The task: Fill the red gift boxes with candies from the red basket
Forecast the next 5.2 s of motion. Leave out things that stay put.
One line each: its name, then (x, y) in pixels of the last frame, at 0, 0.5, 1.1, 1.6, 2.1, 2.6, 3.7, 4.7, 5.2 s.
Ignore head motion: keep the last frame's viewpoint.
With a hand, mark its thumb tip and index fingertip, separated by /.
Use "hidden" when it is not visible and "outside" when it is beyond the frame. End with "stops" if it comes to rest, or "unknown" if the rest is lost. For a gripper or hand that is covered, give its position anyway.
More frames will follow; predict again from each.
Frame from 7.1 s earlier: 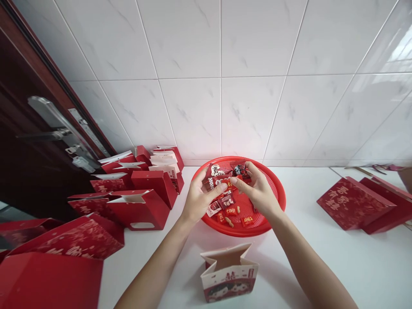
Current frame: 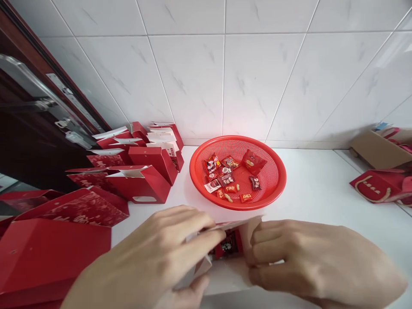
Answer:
gift box with cartoon wedding couple: (227, 254) (226, 246) (227, 238) (224, 244) (219, 218) (215, 185) (223, 191) (221, 186) (220, 184)
handful of wrapped candies: (227, 245) (223, 241) (223, 246) (221, 238) (217, 212) (214, 190) hidden hidden hidden
left hand: (199, 246)/(220, 240) (202, 242)/(222, 241) (204, 240)/(216, 243) (194, 243)/(223, 225) (184, 227)/(202, 206) (192, 188)/(210, 177) (208, 164)/(210, 152) (213, 157)/(209, 150) (211, 157)/(205, 166)
right hand: (260, 268)/(264, 292) (262, 266)/(258, 293) (264, 259)/(259, 285) (267, 278)/(257, 292) (267, 226)/(253, 236) (246, 194)/(241, 195) (241, 165)/(240, 147) (239, 159)/(237, 151) (236, 160)/(236, 164)

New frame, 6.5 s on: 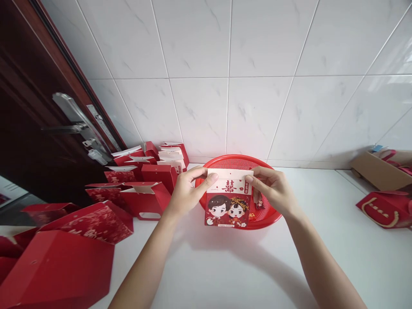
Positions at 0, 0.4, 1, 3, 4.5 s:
gift box with cartoon wedding couple: (229, 199) (228, 199) (228, 198) (370, 201) (370, 201)
red gift box with oval window: (146, 201) (146, 201) (146, 201) (146, 201) (203, 251)
left hand: (219, 176)/(211, 187) (219, 173)/(208, 189) (219, 172)/(204, 189) (155, 171)/(162, 166) (207, 220)/(220, 227)

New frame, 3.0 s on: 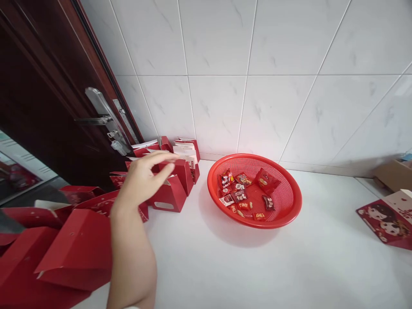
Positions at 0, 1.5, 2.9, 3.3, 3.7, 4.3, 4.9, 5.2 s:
red gift box with oval window: (167, 195) (222, 239) (237, 244) (239, 245) (245, 247) (244, 241) stops
left hand: (174, 163)/(180, 159) (223, 213)/(234, 221) (229, 227)/(229, 235) (225, 224)/(239, 241) (232, 229)/(245, 248) (234, 191)/(239, 192) (239, 206)/(248, 204) (235, 212)/(242, 214)

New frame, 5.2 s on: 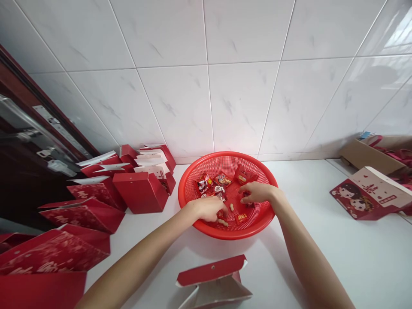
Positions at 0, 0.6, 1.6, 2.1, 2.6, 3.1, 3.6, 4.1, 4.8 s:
large red snack packet: (245, 176) (243, 175) (235, 177) (222, 181) (225, 180) (222, 182) (221, 184) (222, 185) (236, 180)
left hand: (216, 221)/(225, 221) (214, 225)/(223, 220) (223, 213)/(224, 213) (217, 173)/(217, 169) (218, 181)/(218, 159) (226, 178)/(226, 177) (222, 176)/(222, 179) (218, 172)/(218, 178) (221, 192)/(223, 193)
right hand: (242, 202)/(238, 196) (242, 182)/(241, 179) (241, 183)/(232, 185) (236, 192)/(229, 198) (231, 179)/(232, 181) (231, 183)/(232, 184) (230, 186)/(232, 187) (229, 184)/(233, 187) (241, 176)/(248, 181)

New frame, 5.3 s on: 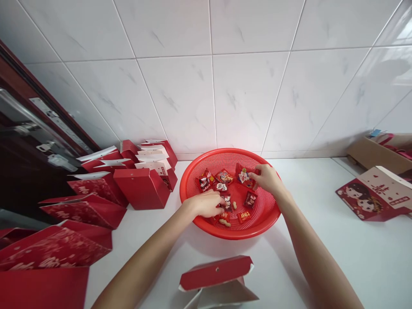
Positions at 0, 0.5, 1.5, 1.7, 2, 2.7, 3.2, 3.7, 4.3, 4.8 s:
large red snack packet: (245, 176) (245, 167) (242, 182) (241, 171) (236, 163) (243, 179) (241, 183) (240, 186) (244, 187) (244, 187)
small dark red and white candy: (221, 186) (221, 186) (221, 186) (221, 186) (221, 186) hidden hidden hidden (224, 181) (226, 180)
left hand: (223, 210)/(224, 212) (224, 215)/(228, 209) (223, 218)/(227, 214) (224, 222)/(228, 212) (225, 223)/(228, 212) (209, 203)/(222, 196) (202, 193)/(211, 187) (210, 198)/(217, 187) (221, 180)/(228, 170) (220, 183)/(227, 176)
right hand: (249, 175)/(255, 177) (254, 168)/(249, 165) (241, 187)/(244, 178) (243, 170)/(242, 169) (245, 166)/(241, 164) (248, 181)/(244, 177) (244, 179)/(238, 176) (243, 181)/(237, 180) (235, 177)/(230, 173) (233, 178)/(234, 179)

